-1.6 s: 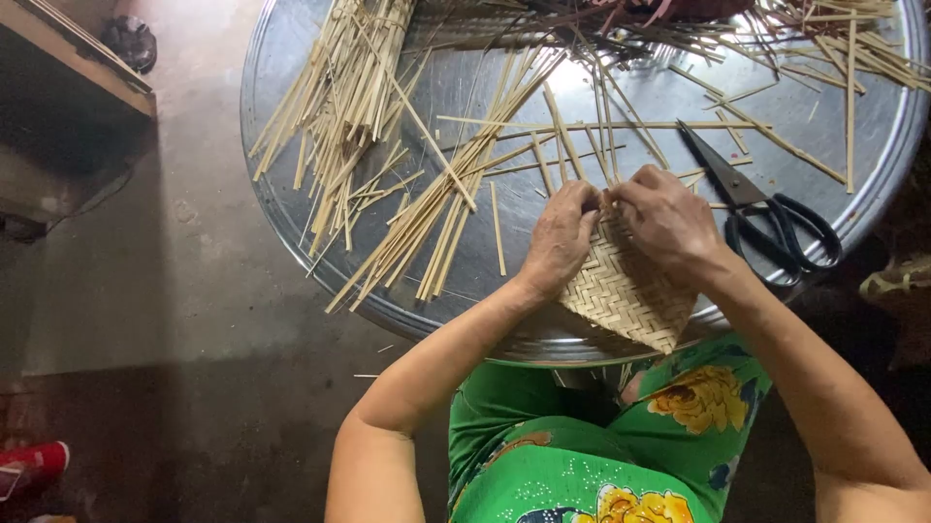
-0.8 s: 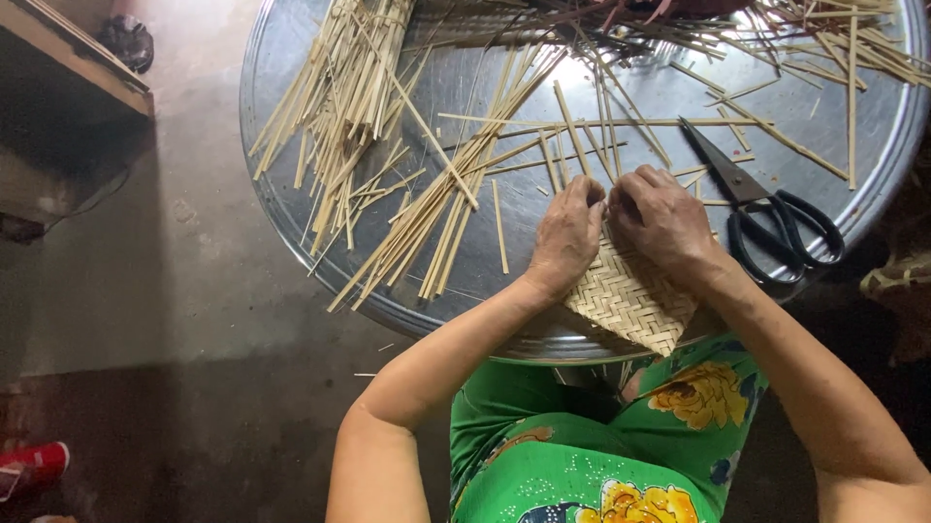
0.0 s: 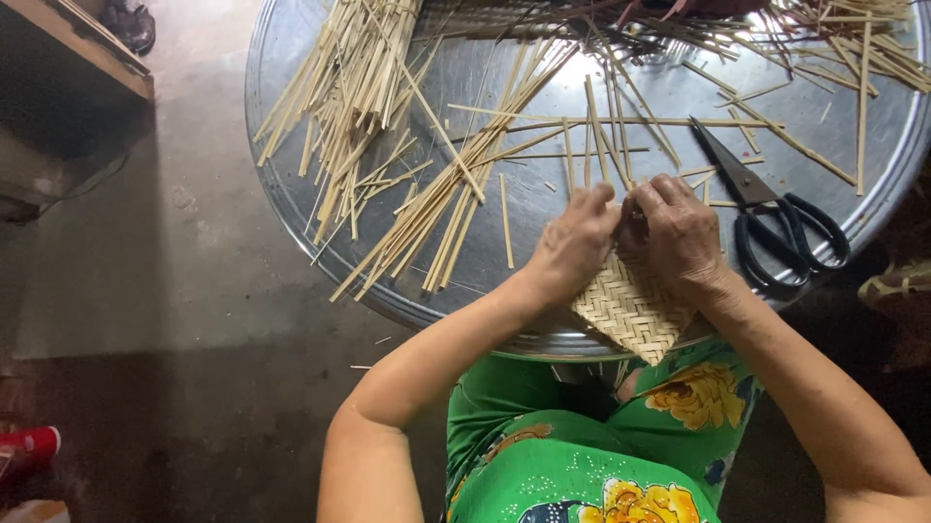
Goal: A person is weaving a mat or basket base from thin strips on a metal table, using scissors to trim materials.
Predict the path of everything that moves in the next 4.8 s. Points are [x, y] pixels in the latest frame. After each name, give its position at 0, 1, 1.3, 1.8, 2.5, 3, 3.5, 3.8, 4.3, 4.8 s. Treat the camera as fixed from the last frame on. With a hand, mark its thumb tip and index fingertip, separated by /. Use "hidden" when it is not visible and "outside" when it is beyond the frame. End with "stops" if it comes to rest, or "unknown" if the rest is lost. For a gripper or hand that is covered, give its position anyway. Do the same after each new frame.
woven bamboo mat: [631, 289] [628, 287] [628, 287] [638, 285] [636, 285] [629, 290] [619, 293] [614, 293] [612, 292] [626, 297]
left hand: [608, 232]/[614, 233] [617, 223]/[616, 214] [614, 226]/[621, 204] [617, 224]/[628, 204] [613, 213]/[618, 204] [610, 212]/[619, 214] [612, 215]/[617, 215] [617, 221]/[618, 218] [613, 228]/[620, 225] [609, 221]/[622, 212]
right hand: [627, 210]/[634, 210] [639, 222]/[643, 211] [645, 212]/[637, 204] [655, 209]/[660, 194] [644, 212]/[644, 203] [627, 234]/[635, 210] [621, 226]/[633, 216] [619, 229]/[633, 216] [624, 236]/[632, 217] [624, 235]/[636, 207]

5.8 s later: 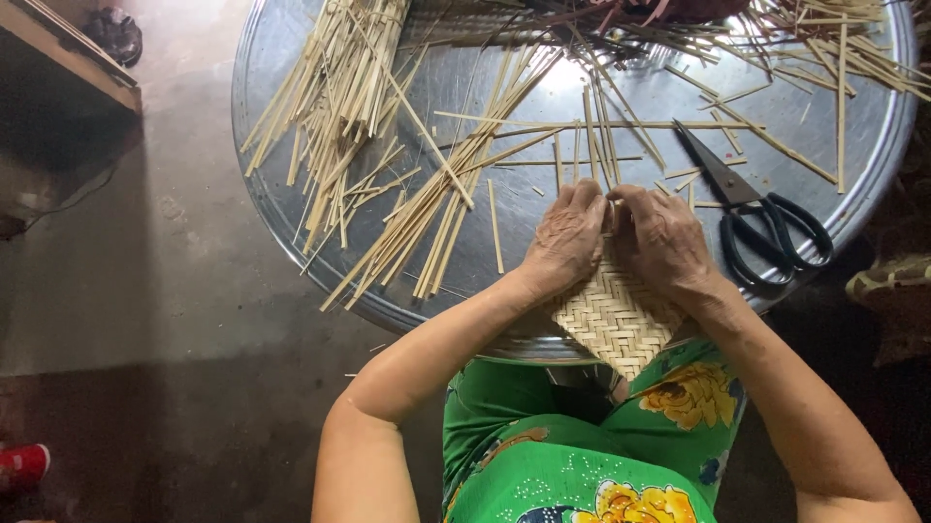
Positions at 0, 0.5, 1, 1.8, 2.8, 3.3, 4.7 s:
left hand: [599, 232]/[600, 221] [595, 227]/[609, 212] [603, 230]/[603, 230] [617, 227]/[610, 234] [612, 228]/[607, 218] [614, 228]/[615, 220] [574, 232]/[585, 223]
right hand: [628, 229]/[613, 194] [625, 214]/[619, 192] [639, 227]/[636, 222] [634, 251]/[627, 231] [622, 224]/[633, 210] [627, 240]/[625, 228] [620, 241]/[612, 228]

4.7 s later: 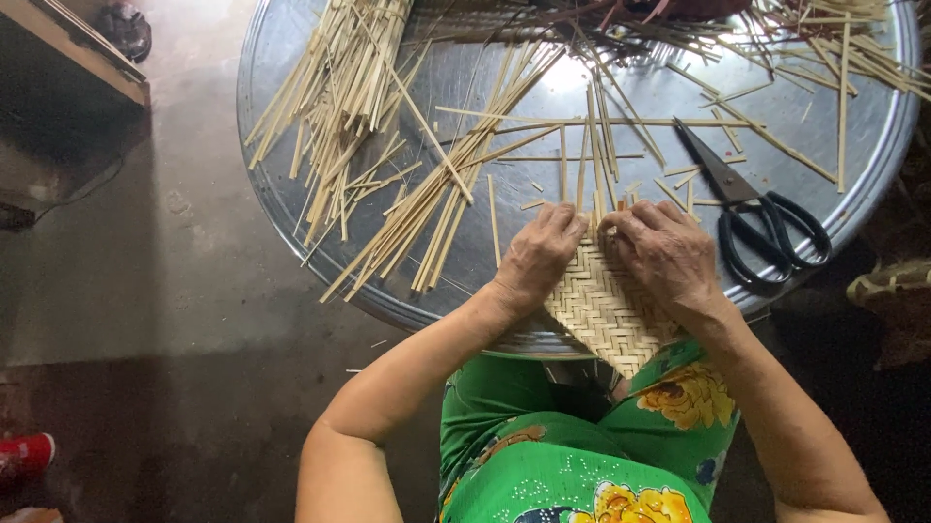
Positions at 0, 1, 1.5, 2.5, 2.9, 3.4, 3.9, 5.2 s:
woven bamboo mat: [614, 301] [612, 303] [616, 303] [612, 307] [611, 310] [616, 312] [616, 312] [588, 320]
left hand: [571, 227]/[582, 218] [587, 233]/[597, 234] [599, 236]/[602, 225] [602, 235]/[605, 225] [600, 227]/[600, 225] [595, 249]/[600, 246] [582, 270]/[594, 255] [562, 260]/[564, 251]
right hand: [617, 236]/[610, 223] [622, 232]/[621, 222] [615, 245]/[618, 215] [620, 246]/[611, 204] [619, 239]/[607, 200] [607, 235]/[616, 224] [609, 238]/[619, 230] [597, 239]/[600, 247]

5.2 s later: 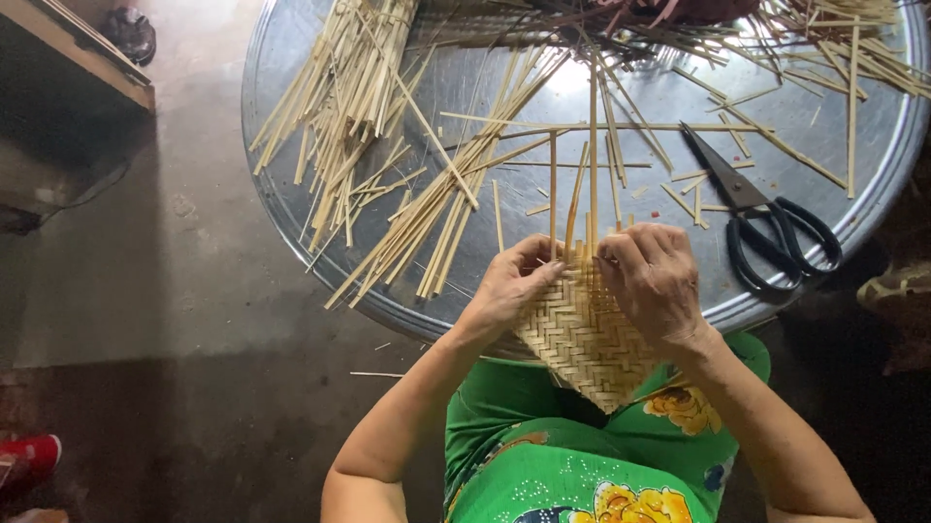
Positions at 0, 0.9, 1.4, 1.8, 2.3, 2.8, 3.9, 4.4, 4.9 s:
woven bamboo mat: [595, 328] [589, 325] [593, 324] [601, 318] [603, 311] [599, 303] stops
short bamboo strip: [614, 180] [614, 180] [614, 180] [614, 180] [614, 180] [614, 180] [604, 173] [644, 155] [635, 157]
left hand: [569, 267]/[571, 258] [570, 262]/[570, 249] [571, 256]/[570, 242] [567, 254]/[569, 240] [556, 253]/[568, 237] [539, 247]/[525, 184] [554, 274]/[546, 233] [550, 272]/[542, 227] [544, 264]/[532, 240]
right hand: [605, 247]/[608, 255] [602, 248]/[605, 248] [606, 244]/[602, 235] [577, 239]/[570, 235] [571, 248]/[562, 242] [568, 258]/[542, 244] [615, 184]/[627, 176] [637, 180]/[632, 168] [622, 190]/[613, 187]

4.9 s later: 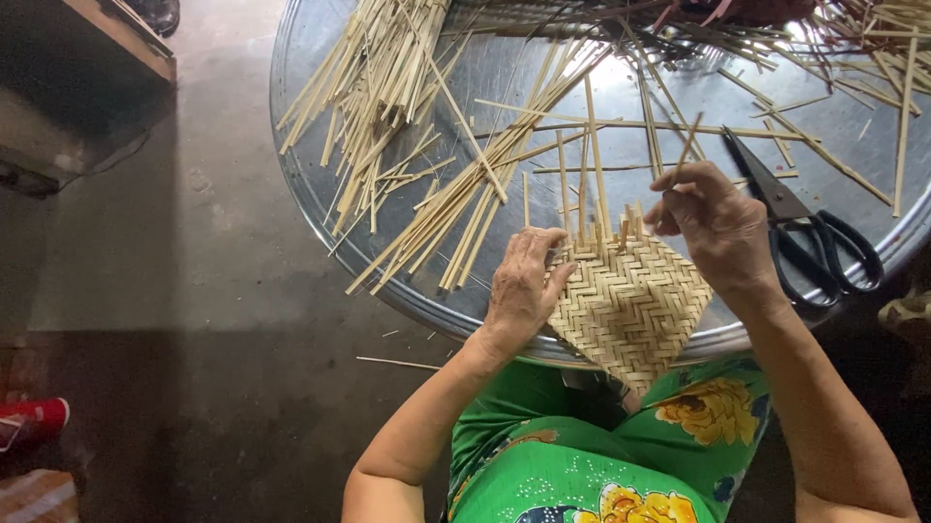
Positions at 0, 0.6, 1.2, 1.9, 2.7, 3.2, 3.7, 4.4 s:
short bamboo strip: [682, 160] [698, 142] [711, 127] stops
left hand: [574, 264]/[564, 239] [503, 249]/[499, 242] [468, 254]/[458, 243] [422, 239]/[425, 238] [393, 239]/[393, 240] [406, 242]/[402, 235] [365, 241]/[363, 244] [368, 251]/[368, 244]
right hand: [665, 194]/[656, 190] [694, 181]/[721, 121] [611, 210]/[595, 201] [474, 205]/[471, 198] [484, 184]/[485, 190] [486, 193]/[469, 190] [491, 201]/[478, 201] [494, 201]/[483, 201]

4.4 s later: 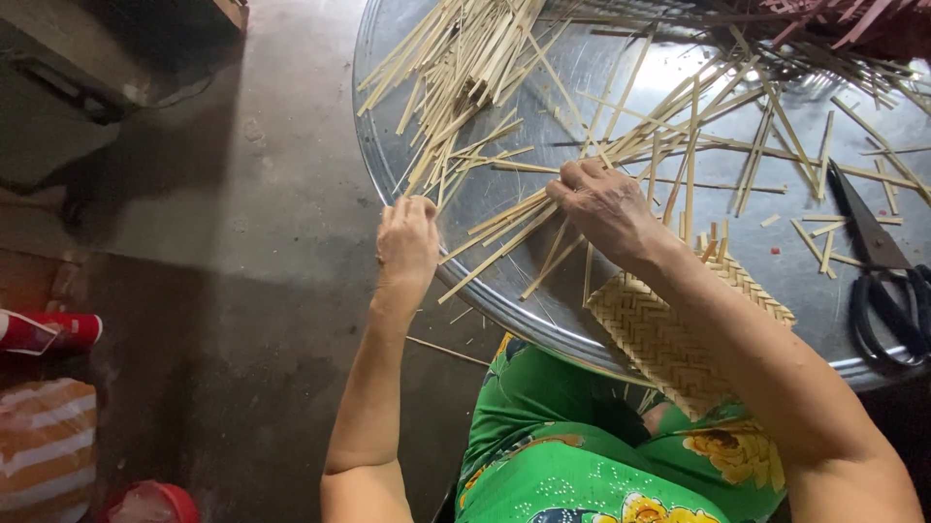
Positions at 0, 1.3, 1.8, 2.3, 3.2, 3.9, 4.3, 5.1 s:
woven bamboo mat: [685, 330] [702, 338] [704, 333] [700, 328] [703, 330] [724, 314] [725, 313] [690, 319]
bunch of long bamboo strips: [582, 177] [602, 173] stops
tan bamboo strip: hidden [733, 205] [720, 203] [678, 171] [664, 168] [657, 189] [655, 191] [681, 181]
left hand: [431, 226]/[433, 219] [644, 278]/[646, 269] [642, 275]/[650, 249] [641, 276]/[650, 251] [638, 278]/[645, 252] [659, 255]/[664, 243] [668, 254]/[660, 241] [659, 231]/[659, 180]
right hand: [572, 197]/[562, 194] [684, 255]/[681, 255] [685, 238]/[679, 241] [662, 215]/[655, 216] [650, 235]/[637, 228] [667, 249]/[671, 232] [702, 247]/[693, 241] [700, 260]/[699, 248]

